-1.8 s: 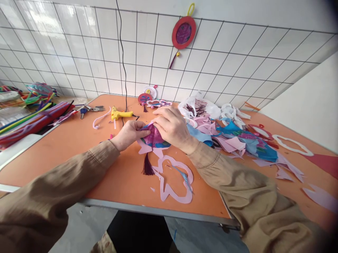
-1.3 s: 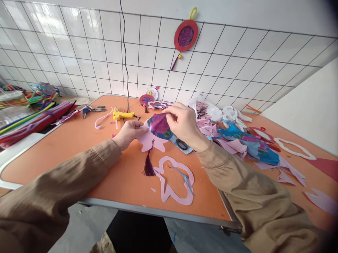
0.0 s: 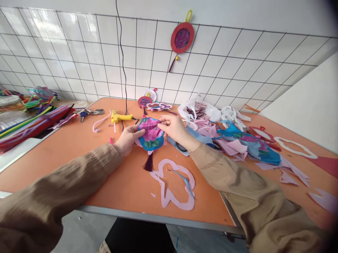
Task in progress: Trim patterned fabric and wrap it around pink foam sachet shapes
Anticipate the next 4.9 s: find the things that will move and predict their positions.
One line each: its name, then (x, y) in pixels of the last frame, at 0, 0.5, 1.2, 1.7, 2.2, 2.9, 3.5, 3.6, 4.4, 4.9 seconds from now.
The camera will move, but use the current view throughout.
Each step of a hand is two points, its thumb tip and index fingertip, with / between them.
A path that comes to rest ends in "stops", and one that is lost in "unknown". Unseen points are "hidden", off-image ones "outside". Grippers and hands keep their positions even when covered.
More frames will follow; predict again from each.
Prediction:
pink foam flower-shaped outline: (176, 185) (176, 185) (176, 185) (176, 185) (169, 155) (163, 120) (150, 137) (150, 137) (151, 138) (151, 140)
left hand: (151, 131)/(149, 131) (152, 132)/(150, 130) (150, 127)/(145, 133) (144, 123)/(140, 127) (145, 123)/(142, 129) (148, 125)/(145, 128) (148, 128)/(147, 129) (148, 127)/(146, 131) (149, 130)/(147, 130) (148, 133)/(147, 132)
right hand: (157, 125)/(157, 125) (156, 118)/(158, 127) (152, 127)/(155, 129) (171, 157)/(168, 156) (172, 145)/(171, 144) (176, 118)/(178, 117) (161, 132)/(159, 135) (159, 131)/(157, 134) (160, 130)/(155, 124) (159, 130)/(158, 131)

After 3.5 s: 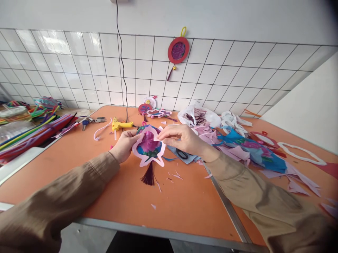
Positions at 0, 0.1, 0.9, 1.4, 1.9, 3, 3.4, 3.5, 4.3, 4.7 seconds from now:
blue and magenta floral fabric piece: (148, 143) (149, 143) (150, 144) (151, 146) (152, 148) (152, 148) (153, 147) (153, 146) (152, 148) (152, 150)
pink foam flower-shaped outline: (149, 145) (149, 145) (151, 146) (151, 148) (151, 149) (154, 150) (154, 149) (154, 148) (153, 151) (153, 152)
left hand: (148, 136)/(147, 137) (148, 135)/(146, 138) (149, 138)/(147, 138) (148, 140)/(147, 140) (150, 142)/(148, 142) (149, 141)/(147, 142) (143, 125)/(147, 140) (148, 130)/(148, 140) (154, 139)/(151, 142) (154, 138)/(146, 146)
right hand: (161, 140)/(159, 143) (158, 139)/(157, 142) (160, 137)/(155, 131) (159, 137)/(158, 139) (159, 139)/(161, 141) (159, 138)/(161, 137) (160, 137)/(163, 136) (160, 137)/(163, 136) (155, 139)/(153, 130) (156, 139)/(153, 134)

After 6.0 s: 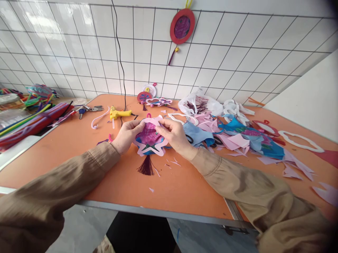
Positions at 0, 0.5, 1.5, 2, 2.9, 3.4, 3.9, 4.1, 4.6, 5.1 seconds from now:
blue and magenta floral fabric piece: (150, 136) (150, 136) (153, 133) (154, 132) (151, 131) (152, 130) (154, 127) (154, 124) (157, 130) (147, 135)
pink foam flower-shaped outline: (151, 136) (151, 138) (153, 134) (153, 133) (151, 131) (151, 131) (152, 128) (152, 125) (154, 129) (145, 135)
left hand: (151, 122)/(142, 132) (152, 124)/(144, 133) (149, 123)/(144, 131) (147, 121)/(145, 131) (149, 121)/(141, 131) (141, 116)/(143, 126) (141, 119)/(137, 129) (138, 123)/(137, 125) (148, 123)/(148, 117) (146, 125)/(140, 126)
right hand: (155, 127)/(156, 130) (156, 126)/(161, 132) (159, 122)/(162, 128) (159, 122)/(162, 127) (157, 125)/(160, 127) (158, 124)/(161, 124) (163, 120)/(166, 124) (162, 120)/(166, 123) (160, 121)/(163, 126) (155, 127)/(159, 133)

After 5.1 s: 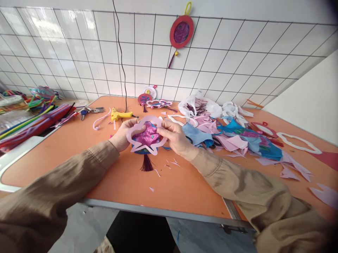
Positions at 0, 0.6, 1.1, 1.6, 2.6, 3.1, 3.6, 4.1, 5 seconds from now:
blue and magenta floral fabric piece: (147, 136) (140, 128) (140, 128) (138, 127) (140, 126) (137, 119) (142, 116) (146, 111) (151, 95)
pink foam flower-shaped outline: (146, 136) (174, 164) (177, 173) (169, 202) (191, 145) (172, 159) stops
black-handled scissors: hidden (175, 131) (175, 131) (175, 131) (175, 131) (175, 131) (175, 131) (175, 131) (180, 116)
left hand: (147, 127)/(141, 127) (141, 118)/(139, 119) (138, 115)/(136, 119) (135, 115)/(132, 120) (137, 114)/(135, 117) (134, 107)/(130, 113) (138, 107)/(137, 107) (145, 104)/(144, 108) (150, 95)/(148, 89)
right hand: (155, 129)/(160, 134) (169, 163)/(174, 161) (170, 165)/(176, 162) (160, 183)/(164, 179) (181, 145)/(182, 150) (165, 144)/(162, 142) (163, 125)/(160, 122) (157, 108)/(158, 110) (180, 123)/(177, 120)

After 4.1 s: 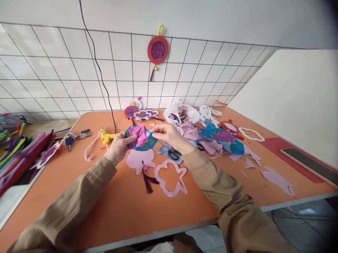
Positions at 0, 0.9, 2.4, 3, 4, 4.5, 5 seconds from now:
blue and magenta floral fabric piece: (140, 138) (142, 120) (151, 133) (151, 132) (151, 137) (149, 136) (148, 136)
black-handled scissors: (171, 152) (171, 135) (173, 117) (174, 117) (170, 119) (171, 128) (169, 130)
left hand: (139, 133)/(138, 133) (141, 119)/(139, 115) (154, 127)/(153, 128) (154, 125)/(152, 127) (157, 133)/(154, 134) (155, 131)/(152, 134) (154, 130)/(153, 132)
right hand: (151, 134)/(152, 134) (171, 141)/(168, 137) (164, 123)/(167, 118) (164, 124)/(169, 117) (166, 123)/(163, 119) (174, 135)/(165, 135) (173, 137)/(165, 140)

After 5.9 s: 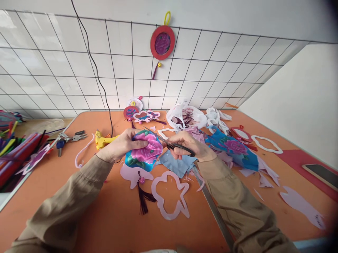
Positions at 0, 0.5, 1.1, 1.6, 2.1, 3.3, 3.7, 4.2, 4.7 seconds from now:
blue and magenta floral fabric piece: (144, 150) (142, 150) (140, 151) (139, 150) (140, 153) (140, 159) (139, 158) (138, 155) (138, 151)
black-handled scissors: (169, 143) (170, 144) (170, 145) (170, 145) (170, 148) (165, 149) (166, 148) (168, 148) (170, 148)
left hand: (152, 145)/(149, 145) (151, 144)/(149, 145) (148, 143)/(146, 144) (148, 143)/(146, 144) (150, 144)/(150, 144) (152, 150)/(154, 153) (151, 150)/(153, 151) (149, 149)/(149, 151) unknown
right hand: (170, 151)/(160, 150) (172, 153)/(166, 152) (170, 154)/(164, 152) (170, 154)/(164, 152) (173, 159)/(166, 154) (165, 160)/(162, 156) (166, 159)/(163, 156) (167, 157)/(164, 155) (172, 157)/(167, 156)

